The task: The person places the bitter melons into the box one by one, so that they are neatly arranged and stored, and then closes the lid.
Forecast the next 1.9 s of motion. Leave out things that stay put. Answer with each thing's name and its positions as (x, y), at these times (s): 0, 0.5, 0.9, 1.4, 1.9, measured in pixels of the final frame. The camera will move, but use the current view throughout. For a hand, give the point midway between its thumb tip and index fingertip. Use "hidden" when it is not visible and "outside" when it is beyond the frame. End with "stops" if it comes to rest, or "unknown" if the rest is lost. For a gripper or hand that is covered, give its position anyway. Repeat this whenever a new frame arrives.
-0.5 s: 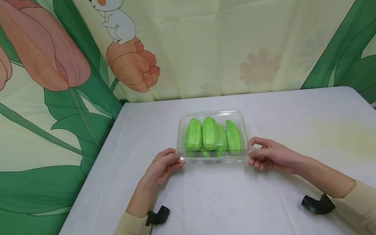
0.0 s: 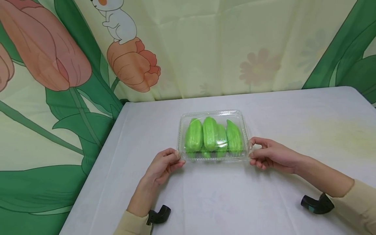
left hand: (180, 157) (180, 158) (181, 151) (183, 149) unknown
right hand: (253, 155) (253, 153) (253, 146) (255, 146) unknown

